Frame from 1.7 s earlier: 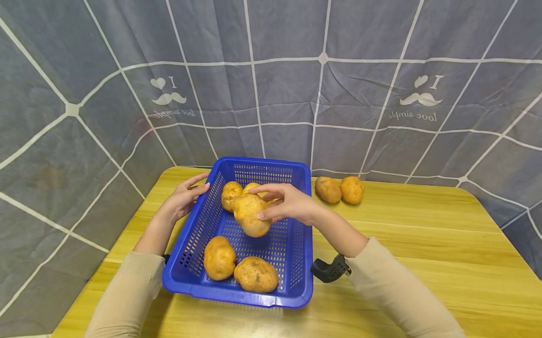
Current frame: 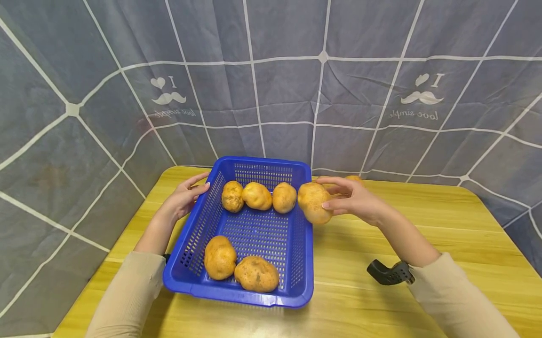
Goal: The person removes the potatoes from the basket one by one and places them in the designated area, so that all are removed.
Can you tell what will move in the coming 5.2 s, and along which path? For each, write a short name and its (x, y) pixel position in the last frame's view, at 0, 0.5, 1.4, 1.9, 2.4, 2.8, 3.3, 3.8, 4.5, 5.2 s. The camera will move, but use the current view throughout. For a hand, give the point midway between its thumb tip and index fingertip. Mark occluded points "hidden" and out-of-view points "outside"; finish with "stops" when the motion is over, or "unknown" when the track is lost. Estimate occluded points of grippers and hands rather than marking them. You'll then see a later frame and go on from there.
large yellow potato: (315, 203) (333, 202) (365, 204) (374, 208) (378, 210) (380, 211) (382, 209) (381, 202) (378, 191) (377, 190)
right hand: (317, 194) (336, 195) (366, 195) (375, 198) (380, 202) (382, 205) (383, 201) (383, 196) (381, 186) (381, 184)

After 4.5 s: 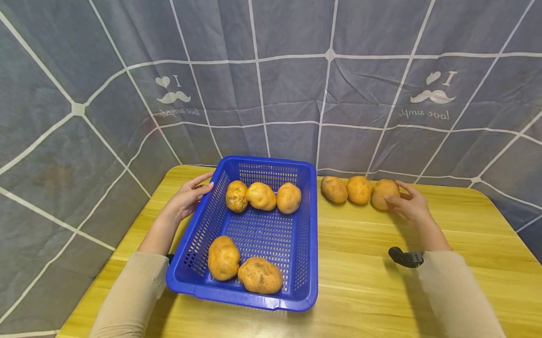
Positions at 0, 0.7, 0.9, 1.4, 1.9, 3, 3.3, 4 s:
right hand: (388, 188) (388, 185) (387, 184) (387, 184) (394, 181) (358, 181) (345, 185) (309, 192)

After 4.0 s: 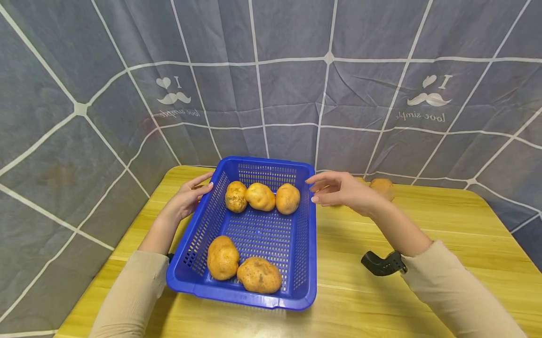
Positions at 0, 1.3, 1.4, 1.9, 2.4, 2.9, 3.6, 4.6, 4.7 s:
oblong potato with dark patches: (259, 276) (259, 276) (259, 276) (259, 276) (259, 276) (259, 276) (259, 275) (251, 271) (250, 269)
right hand: (308, 192) (247, 226) (245, 228) (242, 247) (245, 263) (246, 270) (247, 271) (241, 264) (240, 262)

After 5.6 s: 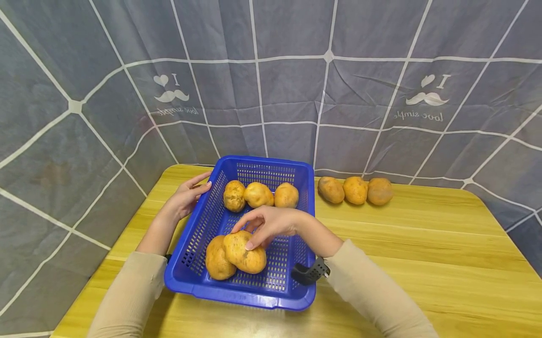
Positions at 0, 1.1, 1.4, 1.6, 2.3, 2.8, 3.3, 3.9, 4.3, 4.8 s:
oblong potato with dark patches: (245, 253) (262, 238) (272, 235) (278, 233) (306, 229) (324, 229) (337, 229) (354, 229) stops
right hand: (238, 242) (258, 226) (267, 223) (275, 221) (304, 218) (323, 218) (337, 218) (356, 218) stops

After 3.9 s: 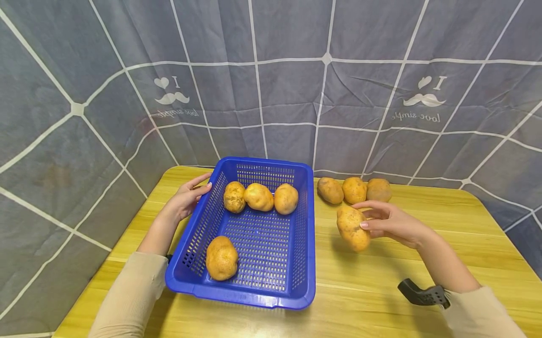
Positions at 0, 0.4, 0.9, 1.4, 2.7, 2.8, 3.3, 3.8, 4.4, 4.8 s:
oblong potato with dark patches: (353, 228) (360, 228) (357, 227) (350, 225) (343, 220) stops
right hand: (355, 218) (362, 218) (358, 218) (350, 216) (343, 211) (344, 211) (346, 211) (352, 209) (354, 202) (339, 200)

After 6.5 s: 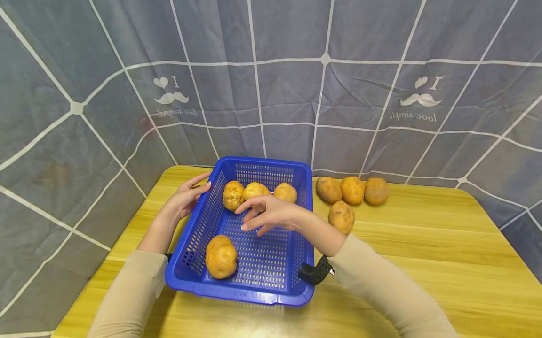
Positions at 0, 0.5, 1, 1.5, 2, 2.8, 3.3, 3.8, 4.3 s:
plump golden potato: (221, 257) (221, 257) (221, 257) (221, 258) (220, 259) (215, 260) (218, 258) (222, 252) (231, 245)
right hand: (237, 222) (217, 237) (216, 244) (214, 250) (212, 252) (208, 252) (211, 248) (217, 242) (226, 234)

